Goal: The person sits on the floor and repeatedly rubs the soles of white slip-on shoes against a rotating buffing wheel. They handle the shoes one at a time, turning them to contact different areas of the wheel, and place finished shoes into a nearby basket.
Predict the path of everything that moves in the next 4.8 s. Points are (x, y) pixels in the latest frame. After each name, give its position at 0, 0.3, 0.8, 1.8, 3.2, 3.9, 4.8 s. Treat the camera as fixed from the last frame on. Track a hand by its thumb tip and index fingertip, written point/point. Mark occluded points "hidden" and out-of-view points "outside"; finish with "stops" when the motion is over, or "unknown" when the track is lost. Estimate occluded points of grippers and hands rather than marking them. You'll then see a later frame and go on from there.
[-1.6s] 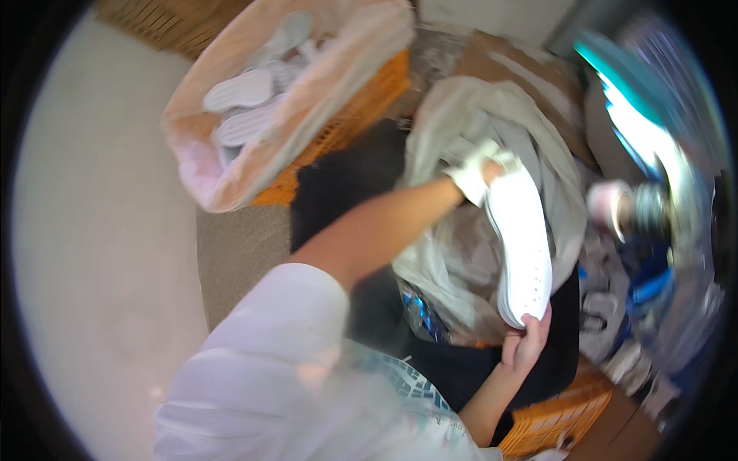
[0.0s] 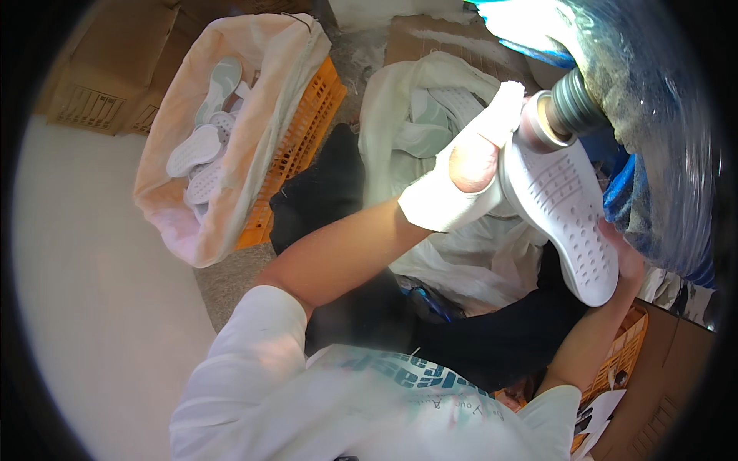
white perforated shoe sole: (562, 207) (561, 215) (563, 222) (530, 167) (535, 178) (483, 95) (544, 206)
left hand: (506, 107)/(557, 99) (492, 87)/(552, 97) (493, 80)/(565, 107) (504, 125)/(519, 82) (508, 94)/(524, 91) (431, 29)/(447, 29) (477, 85)/(523, 95)
right hand: (607, 206)/(600, 189) (604, 239)/(598, 219) (607, 250)/(597, 226) (569, 126)/(563, 107) (563, 264)/(560, 215) (540, 169)/(537, 140) (589, 318)/(587, 271)

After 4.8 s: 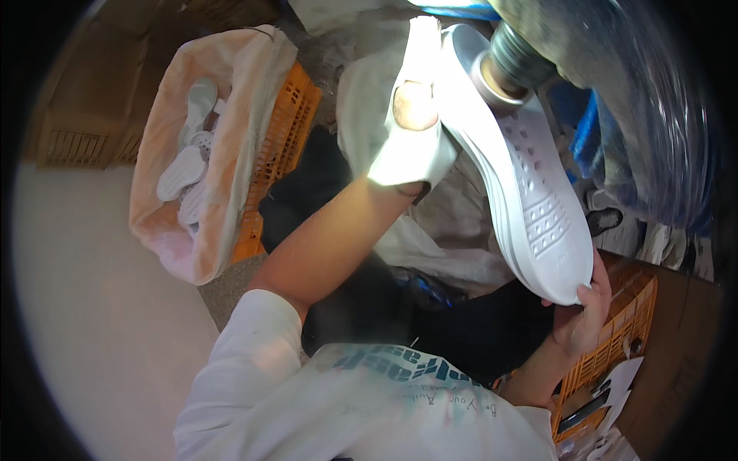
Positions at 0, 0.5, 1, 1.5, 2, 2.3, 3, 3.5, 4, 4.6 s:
white perforated shoe sole: (519, 173) (323, 91) (181, 166) stops
white perforated shoe sole: hidden (438, 102) (456, 152) (475, 224) (538, 179) (486, 134) (536, 178) (530, 176) (543, 183) (524, 175)
left hand: (420, 60)/(473, 61) (259, 67)/(292, 47) (339, 45)/(375, 45) (484, 154)/(494, 133) (428, 65)/(447, 51) (370, 27)/(407, 16) (444, 67)/(503, 62) (478, 73)/(508, 58) (458, 69)/(515, 72) (485, 101)/(486, 60)
right hand: (588, 286)/(581, 237) (465, 143)/(449, 142) (478, 127)/(479, 129) (502, 195)/(508, 166) (597, 245)/(590, 214) (571, 198)/(559, 177) (605, 146)/(595, 114) (580, 196)/(566, 155) (592, 201)/(583, 173) (562, 177)/(534, 168)

